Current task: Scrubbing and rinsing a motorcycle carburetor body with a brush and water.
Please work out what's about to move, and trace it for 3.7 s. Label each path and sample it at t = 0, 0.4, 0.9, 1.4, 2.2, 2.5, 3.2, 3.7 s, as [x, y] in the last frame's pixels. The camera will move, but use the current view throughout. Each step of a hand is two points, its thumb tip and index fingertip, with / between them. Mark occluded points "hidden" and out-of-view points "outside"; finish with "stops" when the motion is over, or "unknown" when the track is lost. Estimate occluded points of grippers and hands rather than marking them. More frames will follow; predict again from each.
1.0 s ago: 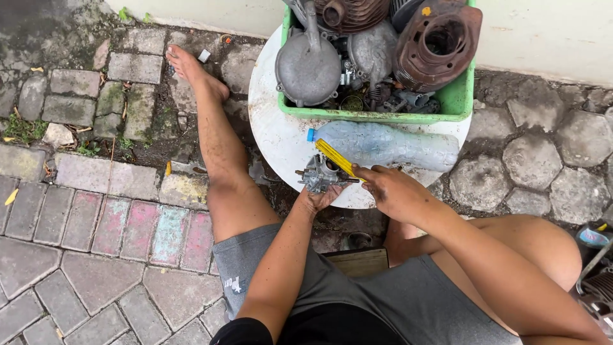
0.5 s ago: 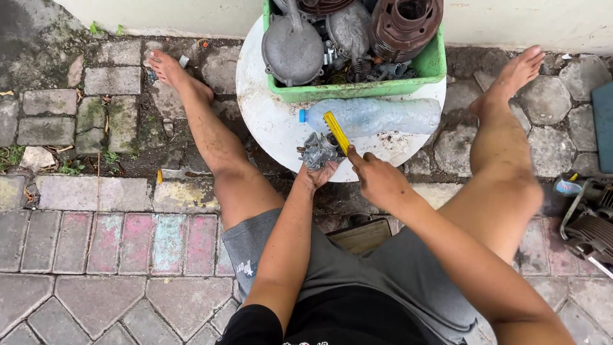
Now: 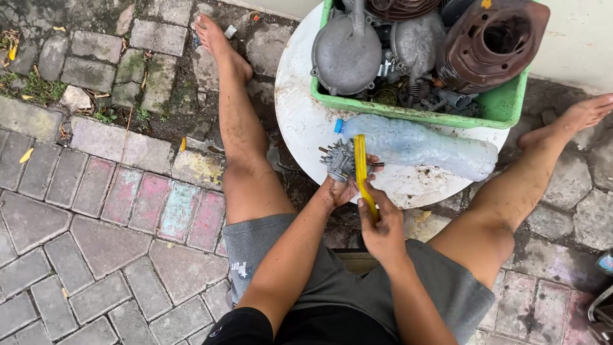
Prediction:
yellow scrub brush: [362, 174] [366, 167] [359, 158] [359, 174] [365, 172] [360, 182] [368, 206] [418, 189]
left hand: [345, 155]/[373, 155] [337, 144]/[368, 132] [338, 144]/[369, 143] [339, 148]/[369, 146] [351, 156]/[376, 151] [349, 155]/[374, 157] [318, 160]/[354, 160] [337, 163]/[354, 160]
right hand: [366, 198]/[363, 185] [374, 181]/[369, 174] [366, 179]/[361, 173] [361, 189]/[357, 185] [367, 190]/[363, 184] [363, 200]/[360, 194] [378, 231]/[372, 212] [425, 215]/[420, 191]

